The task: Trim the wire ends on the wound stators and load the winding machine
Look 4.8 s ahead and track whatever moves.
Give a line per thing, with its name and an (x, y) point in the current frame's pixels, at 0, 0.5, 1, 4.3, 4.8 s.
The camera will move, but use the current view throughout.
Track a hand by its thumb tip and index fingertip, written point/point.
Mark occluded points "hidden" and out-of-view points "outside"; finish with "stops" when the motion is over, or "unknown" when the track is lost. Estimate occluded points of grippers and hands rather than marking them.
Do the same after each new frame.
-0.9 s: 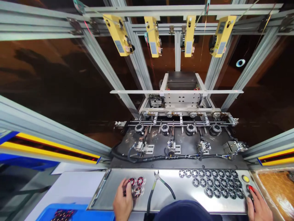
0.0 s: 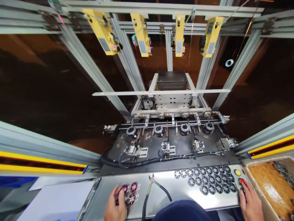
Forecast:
right hand: (240, 192)/(241, 181) (239, 192)/(240, 182) (240, 193)/(241, 182) (140, 140)/(139, 139) (134, 132)/(135, 130)

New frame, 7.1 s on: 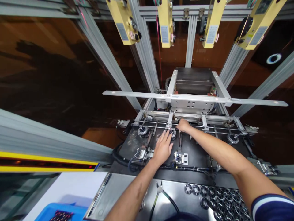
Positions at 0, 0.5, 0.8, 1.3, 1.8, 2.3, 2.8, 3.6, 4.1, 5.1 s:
left hand: (171, 143)/(172, 134) (168, 144)/(173, 135) (168, 146)/(173, 135) (198, 150)/(197, 141) (200, 149)/(202, 138) (201, 149)/(204, 137) (206, 150)/(206, 139) (228, 155)/(235, 142) (226, 154)/(234, 142) (225, 152)/(233, 141)
right hand: (174, 127)/(176, 124) (170, 128)/(172, 127) (202, 138)/(203, 138) (203, 139)/(203, 134) (199, 130)/(199, 128) (200, 131)/(201, 130) (211, 136)/(211, 134) (233, 138)/(233, 136) unknown

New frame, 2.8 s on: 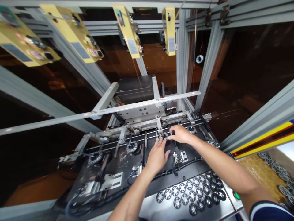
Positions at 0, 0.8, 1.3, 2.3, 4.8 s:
left hand: (167, 150)/(167, 139) (190, 146)/(194, 132) (189, 146)/(194, 132) (188, 144)/(192, 132) unknown
right hand: (170, 135)/(171, 132) (192, 128)/(194, 126) unknown

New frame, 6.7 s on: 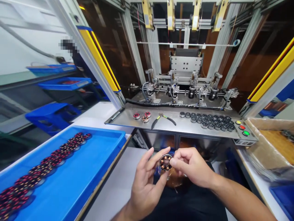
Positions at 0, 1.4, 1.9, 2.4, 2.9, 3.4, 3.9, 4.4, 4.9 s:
copper-wound stator: (166, 163) (183, 166) (182, 163) (181, 163) (182, 166) (182, 170) stops
left hand: (165, 171)/(152, 150) (186, 175)/(175, 145) (184, 172)/(177, 147) (182, 170)/(180, 153) (188, 174)/(185, 157) (185, 176)/(184, 161) (186, 177)/(185, 162) (186, 178)/(186, 162) (185, 178)/(188, 162)
right hand: (166, 162)/(175, 169) (194, 169)/(194, 178) (187, 177)/(193, 188) (190, 175)/(192, 167) (192, 169)/(193, 175) (194, 163)/(193, 171) (195, 162)/(192, 166) (193, 171)/(194, 176) (195, 175)/(196, 179)

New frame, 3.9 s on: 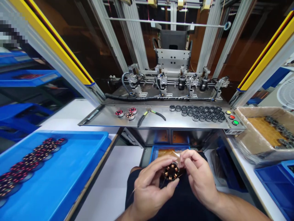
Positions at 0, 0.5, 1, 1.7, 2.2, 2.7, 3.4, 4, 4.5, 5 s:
copper-wound stator: (172, 172) (171, 174) (170, 174) (170, 175) (174, 179) (176, 178) (180, 169) (181, 166) (182, 172) (179, 170)
left hand: (176, 179)/(173, 164) (176, 180)/(174, 165) (174, 181)/(176, 165) (173, 180)/(174, 165) (179, 196)/(182, 170) (185, 186)/(178, 166) (171, 180)/(178, 162) (168, 183)/(165, 177) (178, 176)/(183, 172) (182, 181)/(171, 164)
right hand: (185, 161)/(183, 165) (183, 173)/(185, 177) (186, 178)/(186, 181) (187, 185)/(181, 185) (184, 197)/(180, 189) (193, 182)/(186, 182) (193, 170)/(189, 174) (191, 162)/(190, 172) (196, 176)/(189, 178) (185, 160)/(186, 174)

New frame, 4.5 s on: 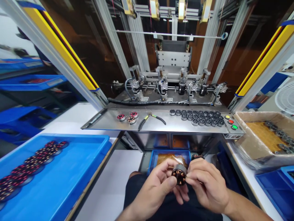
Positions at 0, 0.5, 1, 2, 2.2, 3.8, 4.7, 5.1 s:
copper-wound stator: (180, 175) (177, 174) (175, 173) (180, 174) (183, 176) (157, 179) (167, 195) (172, 177)
left hand: (176, 179)/(181, 175) (180, 185)/(170, 167) (178, 184)/(169, 164) (178, 181)/(183, 173) (179, 183)/(184, 174) outside/(157, 174) (166, 164)/(187, 195) (174, 194)/(167, 160)
right hand: (193, 179)/(186, 181) (183, 163)/(185, 178) (181, 163)/(182, 177) (196, 186)/(201, 161) (193, 186)/(189, 174) (172, 179)/(170, 185) (179, 186)/(179, 193) (183, 170)/(184, 179)

